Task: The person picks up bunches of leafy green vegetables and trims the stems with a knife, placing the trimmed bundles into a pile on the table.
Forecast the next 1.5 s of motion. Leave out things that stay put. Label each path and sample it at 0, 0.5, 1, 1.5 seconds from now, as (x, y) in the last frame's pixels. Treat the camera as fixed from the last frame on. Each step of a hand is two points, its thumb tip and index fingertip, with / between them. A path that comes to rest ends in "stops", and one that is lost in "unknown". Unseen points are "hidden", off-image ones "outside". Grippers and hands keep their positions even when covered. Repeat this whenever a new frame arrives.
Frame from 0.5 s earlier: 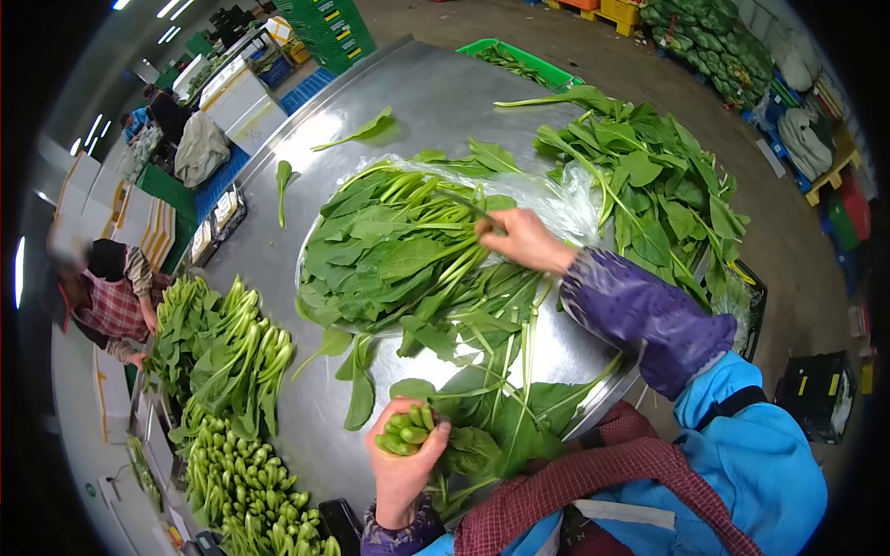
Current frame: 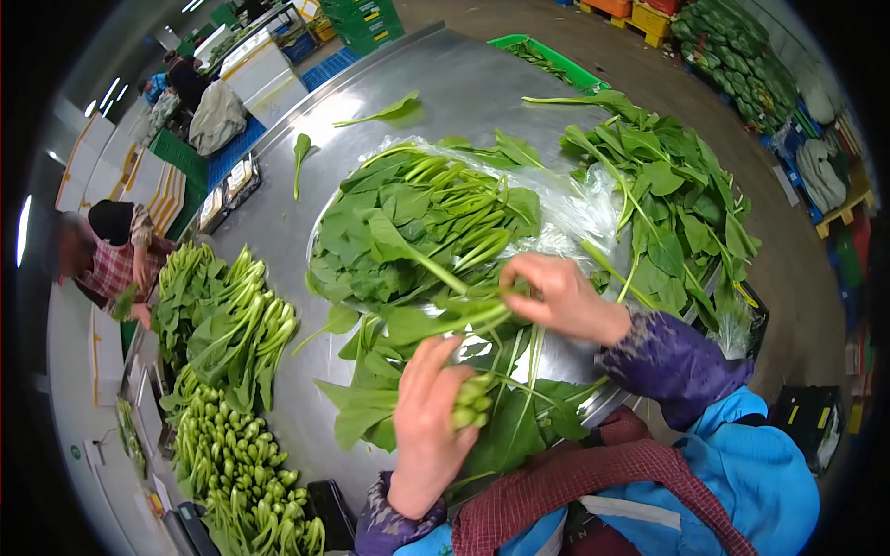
small knife: (506, 291) (489, 353) (511, 303) hidden
bundle of leafy greens: (456, 404) (481, 408) (434, 424) (362, 423)
leafy green stalks: (452, 313) (492, 365) hidden hidden
left hand: (470, 405)/(468, 373) (503, 408)/(496, 382) (466, 432)/(449, 409) (385, 417)/(364, 390)
right hand: (507, 298)/(515, 284) (520, 355)/(507, 337) (508, 331)/(505, 320) (504, 249)/(506, 228)

